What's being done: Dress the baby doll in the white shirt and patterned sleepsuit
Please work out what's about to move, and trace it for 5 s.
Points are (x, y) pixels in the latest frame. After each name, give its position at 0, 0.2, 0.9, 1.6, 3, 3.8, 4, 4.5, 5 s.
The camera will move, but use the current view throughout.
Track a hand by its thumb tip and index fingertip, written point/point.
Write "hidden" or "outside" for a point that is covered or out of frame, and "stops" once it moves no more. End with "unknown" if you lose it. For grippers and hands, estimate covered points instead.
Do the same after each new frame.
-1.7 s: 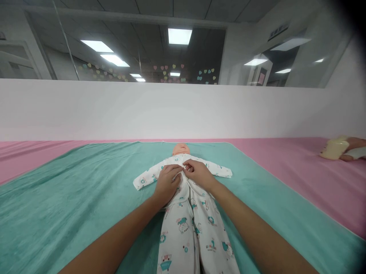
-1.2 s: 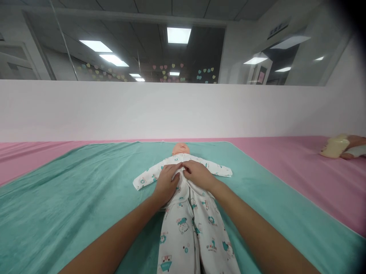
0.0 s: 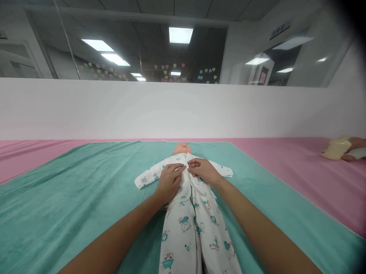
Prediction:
right hand: (189, 170)/(188, 165) (189, 171)/(187, 165) (189, 170)/(185, 165) (188, 170)/(187, 162) (188, 166)/(187, 166) (189, 169)/(189, 172) (189, 169)/(188, 171) (187, 169)/(186, 171) (187, 169)/(185, 173)

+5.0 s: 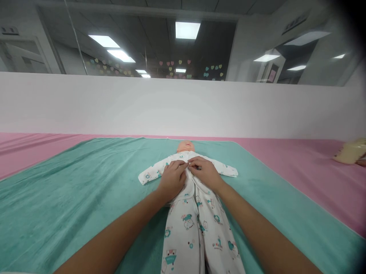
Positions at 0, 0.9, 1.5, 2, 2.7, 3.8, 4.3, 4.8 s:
left hand: (184, 172)/(190, 164) (184, 172)/(190, 167) (184, 172)/(190, 164) (188, 164)/(188, 168) (190, 165)/(191, 168) (190, 164)/(189, 161) (185, 160)/(189, 155) (186, 153)/(186, 156)
right hand: (192, 167)/(190, 171) (191, 166)/(192, 167) (189, 164)/(193, 167) (193, 165)/(193, 167) (197, 166)/(193, 166) (193, 164)/(193, 166) (196, 163)/(192, 157) (184, 149)/(189, 158)

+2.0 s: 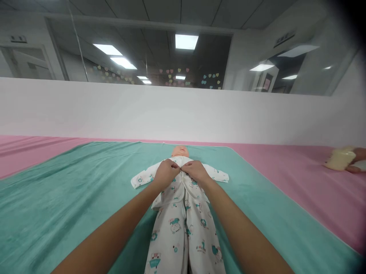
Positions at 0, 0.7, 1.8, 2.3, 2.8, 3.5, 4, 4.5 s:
left hand: (179, 168)/(179, 172) (181, 170)/(182, 173) (180, 168)/(181, 165) (176, 165)/(181, 160) (178, 158)/(179, 160) (179, 152)/(179, 153) (181, 154)/(180, 156) (182, 151)/(181, 156)
right hand: (184, 169)/(185, 172) (187, 170)/(184, 170) (184, 169)/(184, 171) (187, 168)/(184, 162) (176, 154)/(182, 163) (184, 149)/(185, 155) (182, 153)/(184, 158) (183, 153)/(184, 157)

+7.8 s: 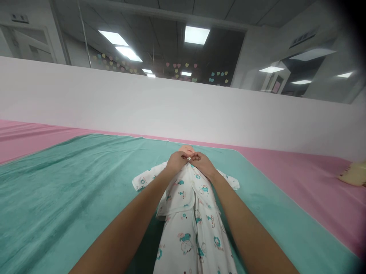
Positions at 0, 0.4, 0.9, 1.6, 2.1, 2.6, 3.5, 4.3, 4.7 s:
left hand: (186, 160)/(189, 158) (187, 161)/(191, 159) (188, 158)/(190, 159) (189, 158)/(190, 161) (186, 159)/(188, 157) (175, 167)/(182, 162) (140, 171)/(137, 165) (138, 173)/(137, 159) (134, 169)/(127, 157)
right hand: (189, 161)/(191, 157) (189, 161)/(192, 157) (191, 160)/(192, 158) (191, 160)/(193, 159) (197, 155)/(198, 159) (219, 173)/(217, 174) (236, 177)/(236, 178) (237, 180)/(233, 170) (238, 179)/(241, 167)

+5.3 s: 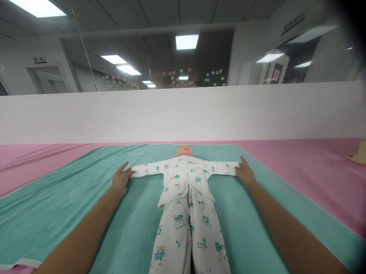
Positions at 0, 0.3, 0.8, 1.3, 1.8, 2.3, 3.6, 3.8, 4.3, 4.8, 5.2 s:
left hand: (136, 171)/(128, 162) (136, 176)/(137, 168) (163, 173)/(163, 163) (154, 174)/(154, 167) (177, 198)/(172, 196) (179, 198)/(177, 199) (164, 213)/(161, 208) (166, 211)/(162, 210) (163, 208)/(157, 206) unknown
right hand: (236, 167)/(242, 157) (236, 170)/(235, 164) (206, 169)/(204, 160) (219, 176)/(222, 166) (201, 198)/(208, 194) (199, 194)/(191, 192) (210, 207)/(215, 206) (212, 204)/(215, 203) (218, 208)/(223, 206) (218, 213)/(224, 209) (210, 198)/(220, 205)

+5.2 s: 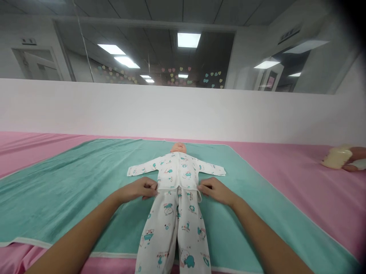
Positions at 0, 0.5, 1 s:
left hand: (159, 194)/(148, 195) (171, 190)/(171, 189) (170, 187)/(172, 190)
right hand: (198, 189)/(206, 196) (187, 191)/(190, 189) (192, 187)/(190, 189)

